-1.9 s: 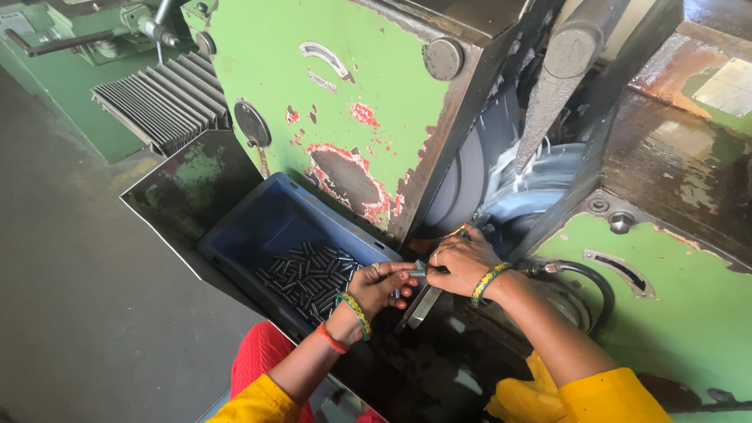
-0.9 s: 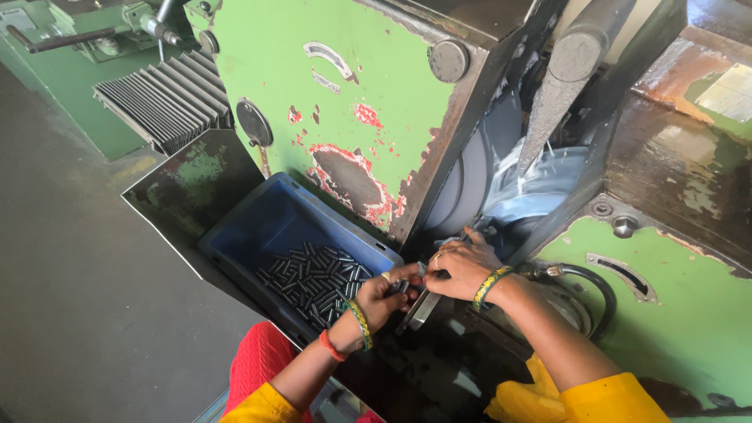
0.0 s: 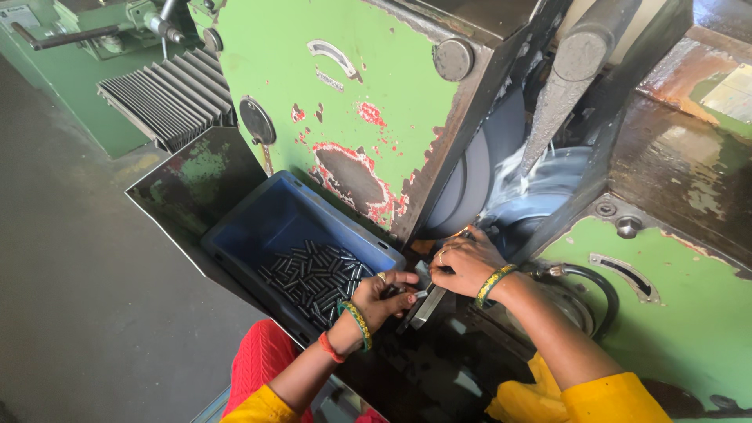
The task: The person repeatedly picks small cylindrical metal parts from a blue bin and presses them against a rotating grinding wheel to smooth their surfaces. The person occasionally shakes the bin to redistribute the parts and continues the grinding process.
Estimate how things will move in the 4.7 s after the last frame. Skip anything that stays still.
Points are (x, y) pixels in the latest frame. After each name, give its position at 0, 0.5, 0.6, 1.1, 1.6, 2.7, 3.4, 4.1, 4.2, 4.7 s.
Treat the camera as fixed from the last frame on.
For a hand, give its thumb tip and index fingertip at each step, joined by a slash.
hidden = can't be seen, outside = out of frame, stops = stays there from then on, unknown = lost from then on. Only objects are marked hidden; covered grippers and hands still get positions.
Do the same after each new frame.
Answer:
right hand: (435, 276)/(440, 275) (427, 290)/(431, 271) (425, 296)/(432, 273) (431, 284)/(436, 276) (436, 277)/(440, 276) (437, 274)/(440, 273) (427, 289)/(437, 275) (435, 278)/(438, 276) stops

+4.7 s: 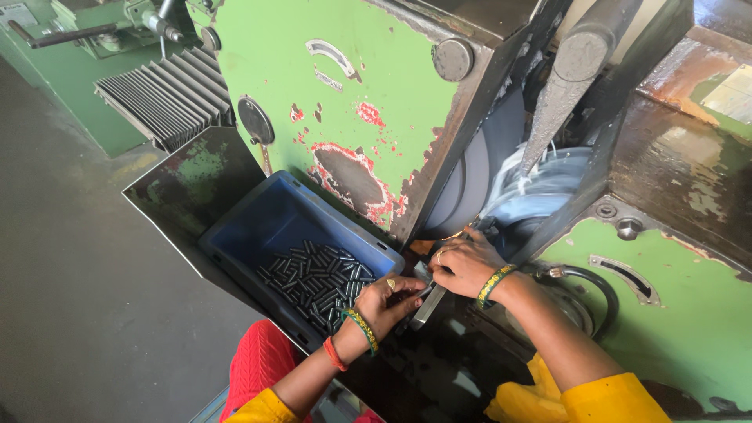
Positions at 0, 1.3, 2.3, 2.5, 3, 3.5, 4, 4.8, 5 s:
handful of small metal pins: hidden hidden hidden hidden hidden hidden hidden (356, 261) (385, 280)
left hand: (419, 303)/(422, 286) (415, 295)/(420, 284) (413, 277)/(419, 263) (387, 265)/(391, 256) (345, 320)/(348, 315) (336, 316)/(344, 310) (339, 317)/(344, 312) (356, 251)/(352, 257) (383, 272)/(388, 273)
right hand: (436, 275)/(438, 271) (432, 284)/(433, 276) (426, 288)/(434, 276) (427, 290)/(436, 280) (428, 290)/(440, 279) (436, 285)/(438, 280) (435, 280)/(439, 275) stops

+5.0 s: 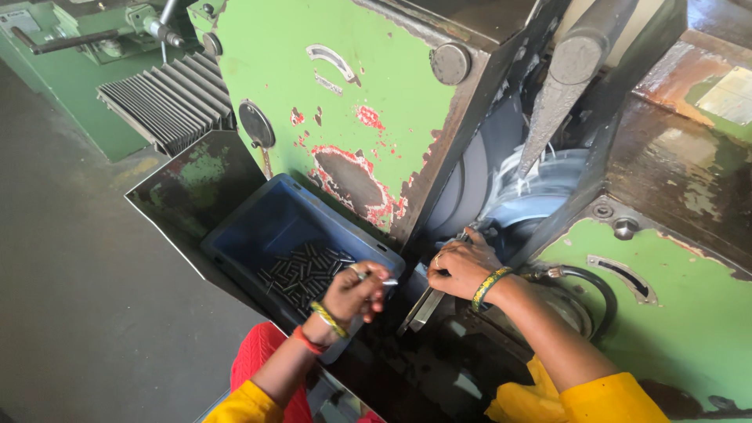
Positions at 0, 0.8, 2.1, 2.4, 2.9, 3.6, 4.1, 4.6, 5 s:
handful of small metal pins: (383, 283) (413, 296) (412, 302) (410, 304) (419, 300) hidden hidden hidden hidden
left hand: (381, 275)/(386, 276) (407, 290)/(419, 292) (404, 303)/(412, 291) (405, 316)/(414, 298) (413, 309)/(414, 297) (416, 280)/(422, 280) (417, 293)/(417, 276) (358, 278)/(367, 264) (342, 317)/(353, 307)
right hand: (433, 280)/(438, 281) (423, 299)/(427, 282) (430, 285)/(435, 283) (435, 278)/(437, 278) (435, 278)/(438, 278) (424, 299)/(434, 278) (433, 283)/(437, 279) stops

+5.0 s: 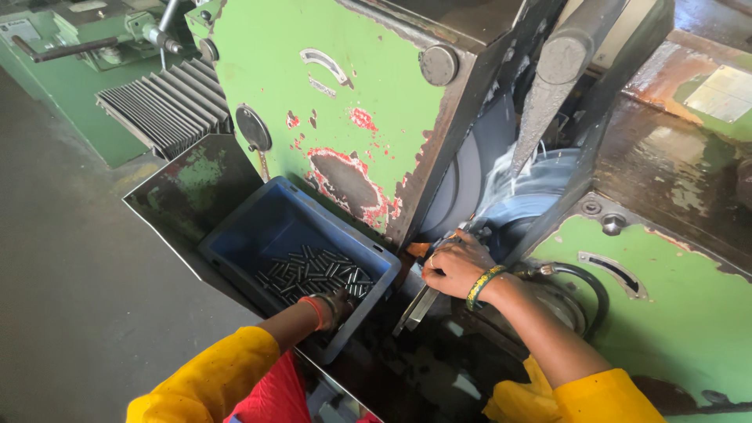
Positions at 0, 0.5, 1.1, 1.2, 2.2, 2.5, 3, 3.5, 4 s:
handful of small metal pins: hidden hidden hidden hidden hidden hidden (329, 258) (359, 271) (401, 290)
left hand: (339, 319)/(350, 308) (337, 304)/(345, 288) (339, 313)/(346, 303) (338, 312)/(345, 303) (338, 309)/(345, 304) (344, 311)/(352, 304) (321, 256)/(326, 254) (349, 267)/(364, 262) (415, 298)/(413, 293)

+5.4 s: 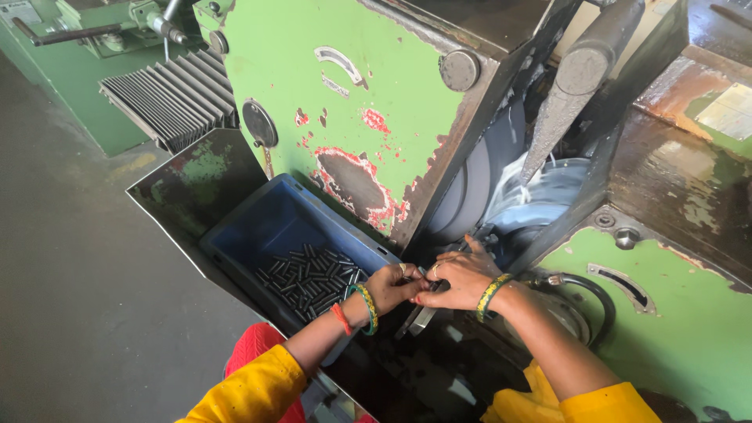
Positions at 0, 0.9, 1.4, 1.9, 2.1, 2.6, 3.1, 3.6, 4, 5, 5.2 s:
handful of small metal pins: (423, 280) (419, 295) (414, 300) (410, 293) (409, 291) (405, 285) (421, 299) hidden hidden hidden hidden
left hand: (424, 282)/(428, 285) (419, 299)/(418, 290) (399, 310)/(423, 291) (402, 298)/(427, 282) (398, 309)/(428, 278) (401, 297)/(406, 262) (416, 304)/(418, 296) (407, 296)/(420, 287) (403, 291)/(419, 269) (316, 319)/(320, 307) (313, 317)/(321, 304)
right hand: (421, 305)/(436, 287) (432, 285)/(436, 281) (438, 277)/(443, 279) (427, 298)/(437, 284) (429, 292)/(436, 280) (434, 285)/(437, 281) (435, 281)/(439, 279) (423, 300)/(429, 277) (425, 294)/(437, 281) stops

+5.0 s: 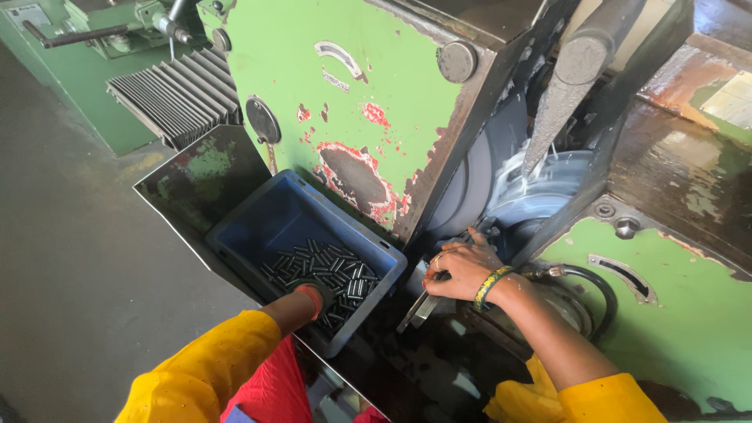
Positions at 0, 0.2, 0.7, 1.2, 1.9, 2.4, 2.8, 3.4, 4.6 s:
small metal pin: hidden hidden (369, 269) (420, 294) hidden hidden hidden hidden hidden
left hand: (318, 316)/(321, 304) (315, 314)/(322, 302) (367, 275)/(373, 268) (413, 302)/(414, 292) (419, 285)/(417, 253) (339, 301)/(351, 285) (349, 311)/(355, 304) (387, 294)/(382, 263) (378, 253)/(378, 247)

